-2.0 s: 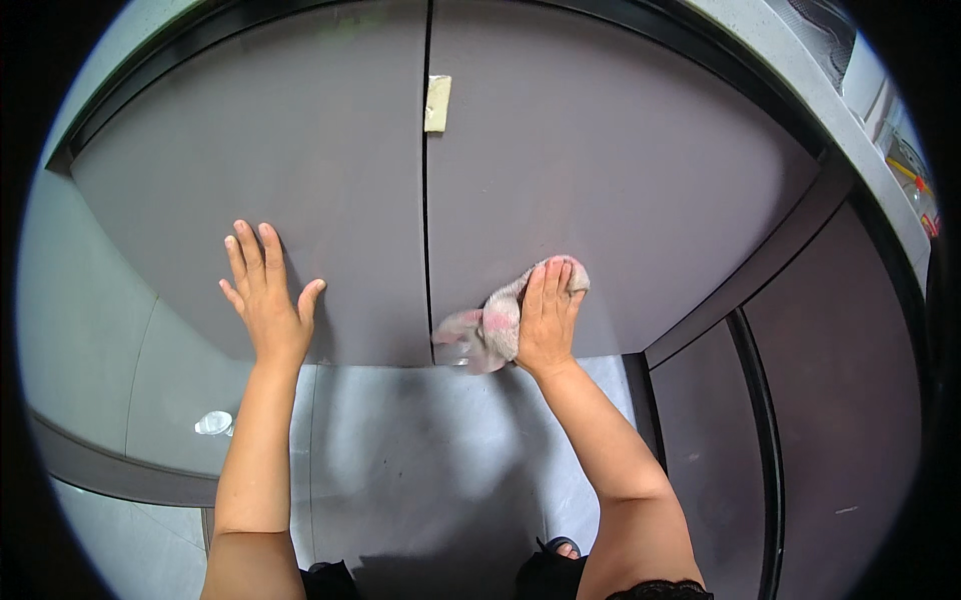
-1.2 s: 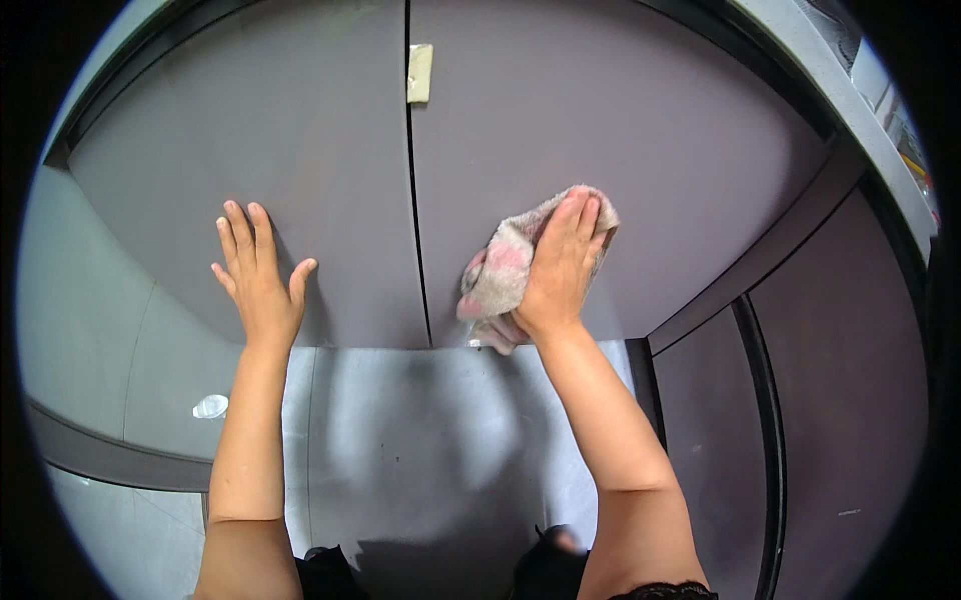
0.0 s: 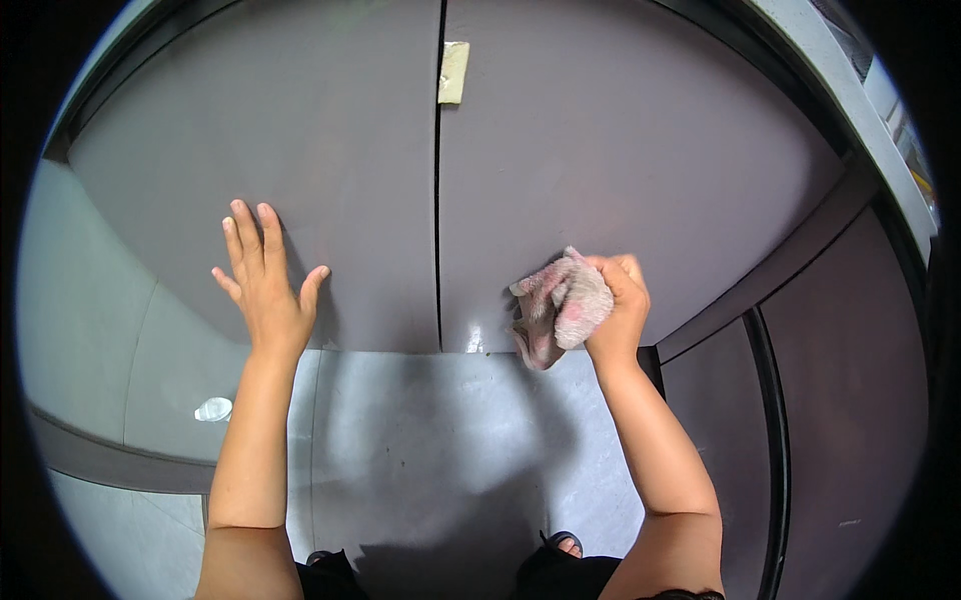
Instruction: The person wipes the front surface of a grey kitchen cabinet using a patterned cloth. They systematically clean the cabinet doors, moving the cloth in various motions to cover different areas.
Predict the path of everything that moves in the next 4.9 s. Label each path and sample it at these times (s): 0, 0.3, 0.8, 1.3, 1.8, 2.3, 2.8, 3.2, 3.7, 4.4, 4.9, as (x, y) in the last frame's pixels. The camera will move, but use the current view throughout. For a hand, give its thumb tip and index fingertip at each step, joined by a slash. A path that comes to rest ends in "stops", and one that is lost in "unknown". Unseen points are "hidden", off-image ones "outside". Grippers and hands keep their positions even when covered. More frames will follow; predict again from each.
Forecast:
grey cloth with pink spots: (563, 306) (551, 310) (515, 300) (506, 359) (492, 367) (566, 362) (523, 354) (495, 425) (474, 378) (482, 357) (466, 327)
left hand: (316, 262)/(268, 203) (510, 358)/(483, 277) (490, 268)/(504, 245) (479, 286)/(506, 296) (427, 376)/(453, 342) (430, 385)/(430, 339) (468, 324)/(435, 320) (434, 380)/(460, 380) (403, 371)/(422, 364) (384, 320)/(425, 315) (430, 321)/(467, 299)
right hand: (576, 274)/(584, 264) (593, 277)/(554, 282) (566, 351)/(619, 267) (592, 332)/(544, 325) (568, 326)/(541, 322) (601, 335)/(561, 309) (601, 327)/(576, 318) (521, 406)/(500, 375) (556, 365)/(550, 347) (596, 326)/(568, 325) (520, 403)/(510, 361)

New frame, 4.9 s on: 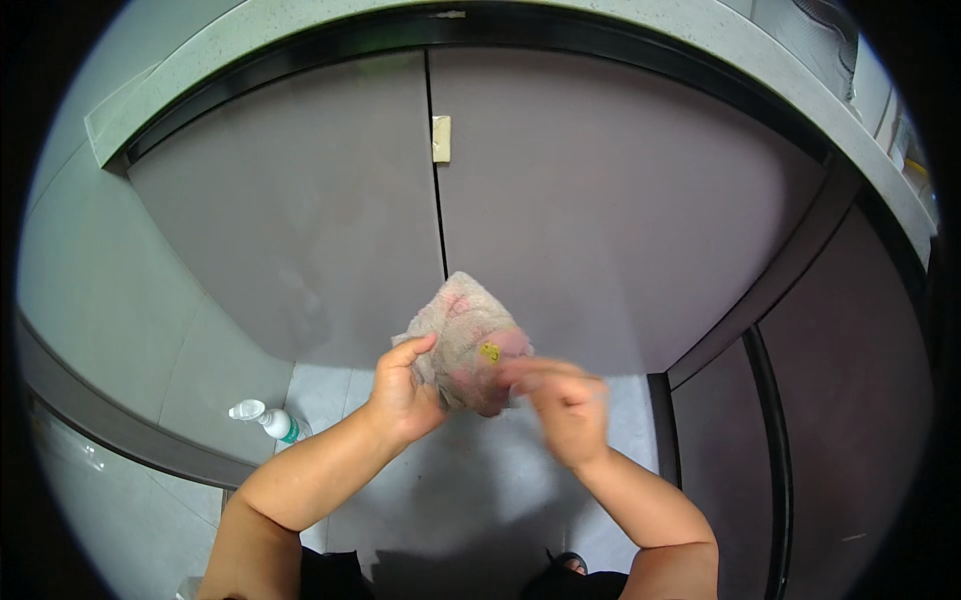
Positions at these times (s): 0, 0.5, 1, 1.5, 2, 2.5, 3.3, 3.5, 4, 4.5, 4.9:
grey cloth with pink spots: (467, 340) (540, 326) (547, 311) (511, 246) (500, 250) (492, 301) (550, 267) (590, 209) (603, 178) (589, 192) (578, 207)
left hand: (435, 332)/(471, 319) (468, 331)/(479, 333) (500, 316)/(498, 296) (408, 272)/(372, 228) (405, 285)/(381, 234) (413, 282)/(388, 232) unknown
right hand: (508, 404)/(501, 369) (511, 370)/(521, 343) (530, 349)/(565, 306) (525, 263)/(505, 237) (487, 279)/(482, 251) (490, 310)/(479, 300) (544, 281)/(536, 266) (567, 244)/(561, 224) (569, 217)/(573, 195) (561, 221)/(566, 201) (555, 226)/(570, 209)

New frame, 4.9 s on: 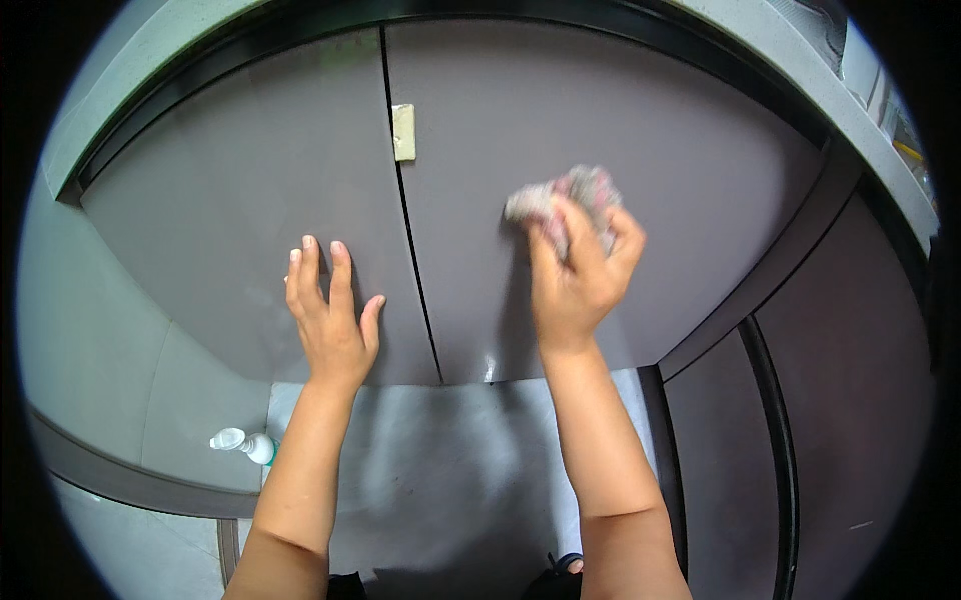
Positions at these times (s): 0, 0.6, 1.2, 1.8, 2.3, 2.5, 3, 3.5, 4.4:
grey cloth with pink spots: (566, 206) (680, 223) (561, 213) (621, 245) (703, 226) (688, 226) (712, 221) (719, 242) (767, 208)
right hand: (540, 227)/(558, 208) (641, 235)/(663, 211) (568, 230)/(583, 208) (628, 253)/(639, 235) (681, 238)/(690, 224) (670, 235)/(687, 223) (695, 225)/(722, 213) (702, 239)/(725, 231) (744, 203)/(766, 202)

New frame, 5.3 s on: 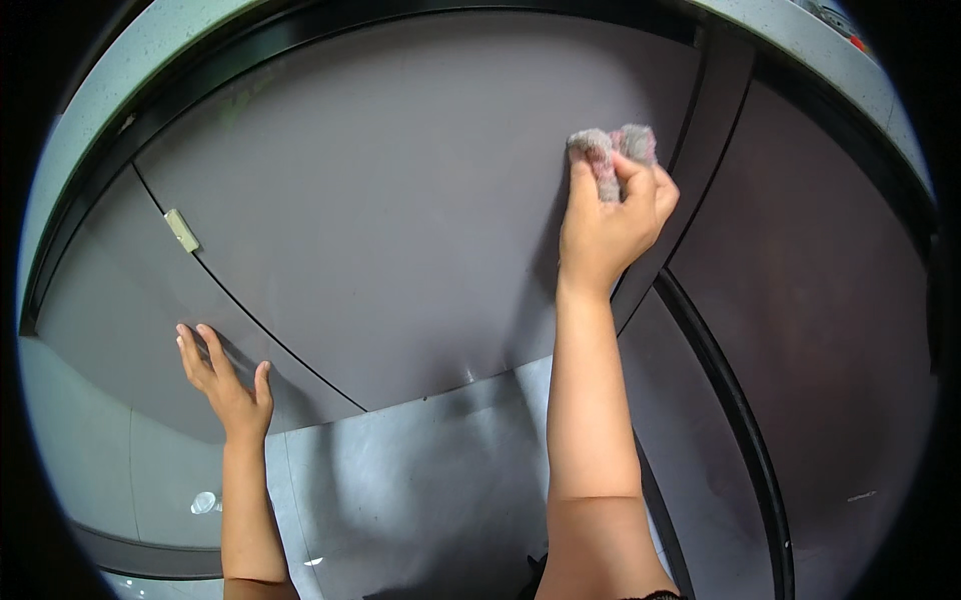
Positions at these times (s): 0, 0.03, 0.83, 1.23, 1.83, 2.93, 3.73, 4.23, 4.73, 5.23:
grey cloth with pink spots: (610, 154) (615, 150) (603, 151) (615, 135) (562, 178) (564, 109) (573, 116) (570, 125) (567, 124) (506, 163)
right hand: (581, 154)/(606, 158) (584, 151)/(609, 154) (572, 156)/(597, 162) (583, 139)/(611, 148) (524, 192)/(551, 181) (531, 128)/(555, 116) (534, 119)/(582, 110) (531, 131)/(587, 109) (511, 137)/(570, 113) (478, 193)/(497, 168)

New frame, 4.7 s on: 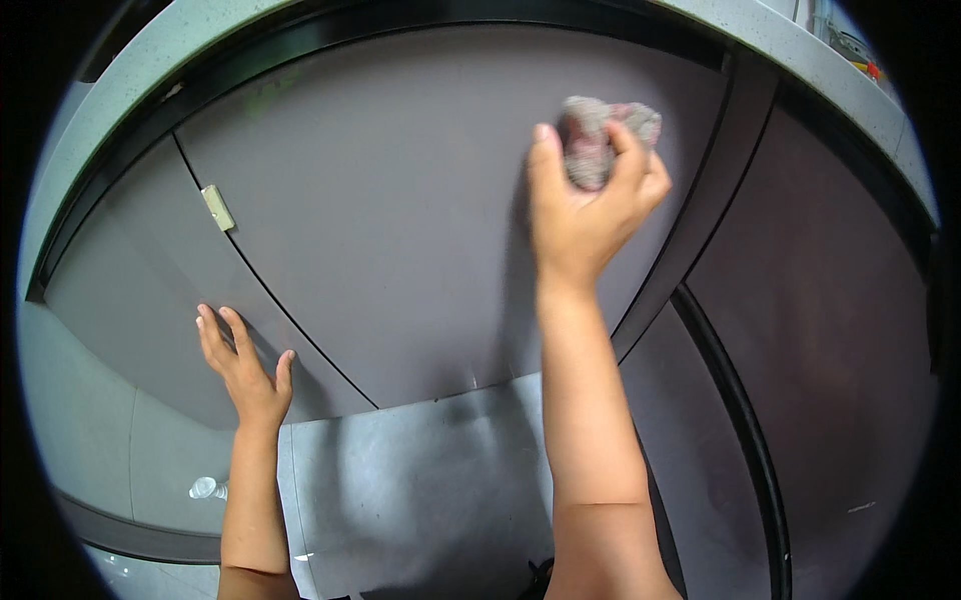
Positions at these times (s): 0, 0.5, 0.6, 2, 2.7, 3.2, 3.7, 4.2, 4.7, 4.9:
grey cloth with pink spots: (604, 136) (543, 169) (442, 209) (366, 160) (278, 120) (281, 94) (345, 254) (355, 354) (386, 385) (368, 383)
right hand: (550, 144)/(606, 126) (514, 196)/(535, 173) (429, 245)/(431, 221) (369, 195)/(349, 162) (296, 166)/(245, 137) (298, 135)/(249, 104) (350, 282)/(321, 266) (363, 376)/(345, 366) (397, 406)/(386, 390) (350, 374)/(388, 361)

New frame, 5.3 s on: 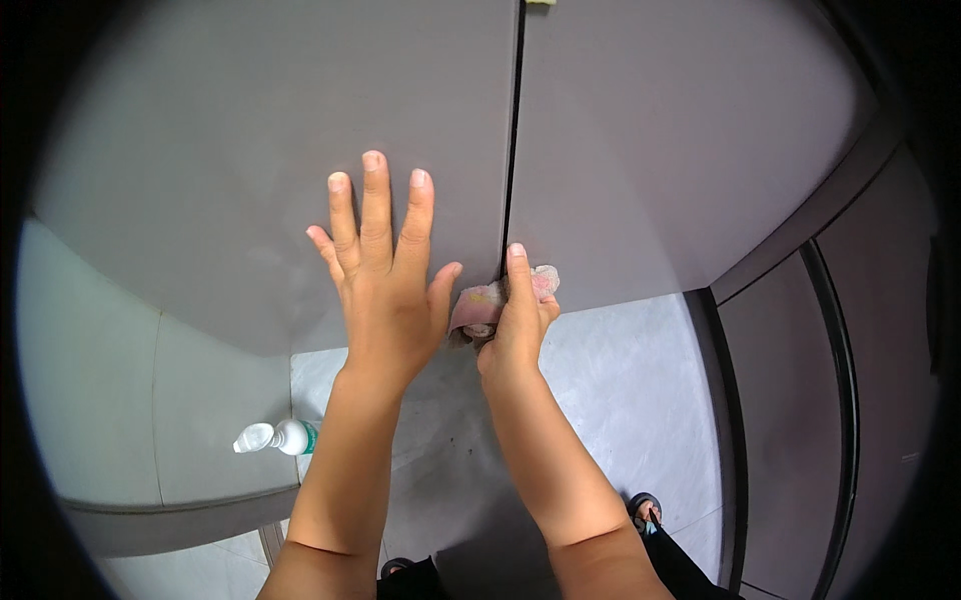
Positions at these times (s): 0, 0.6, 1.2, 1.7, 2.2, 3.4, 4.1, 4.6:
grey cloth with pink spots: (495, 303) (496, 297) (499, 299) (505, 301) (516, 288) (571, 272) (571, 273) (582, 265)
right hand: (519, 252)/(534, 283) (517, 243)/(539, 284) (521, 248)/(544, 281) (523, 252)/(544, 277) (517, 252)/(553, 278) (594, 225)/(607, 250) (594, 233)/(608, 260) (605, 234)/(623, 233)

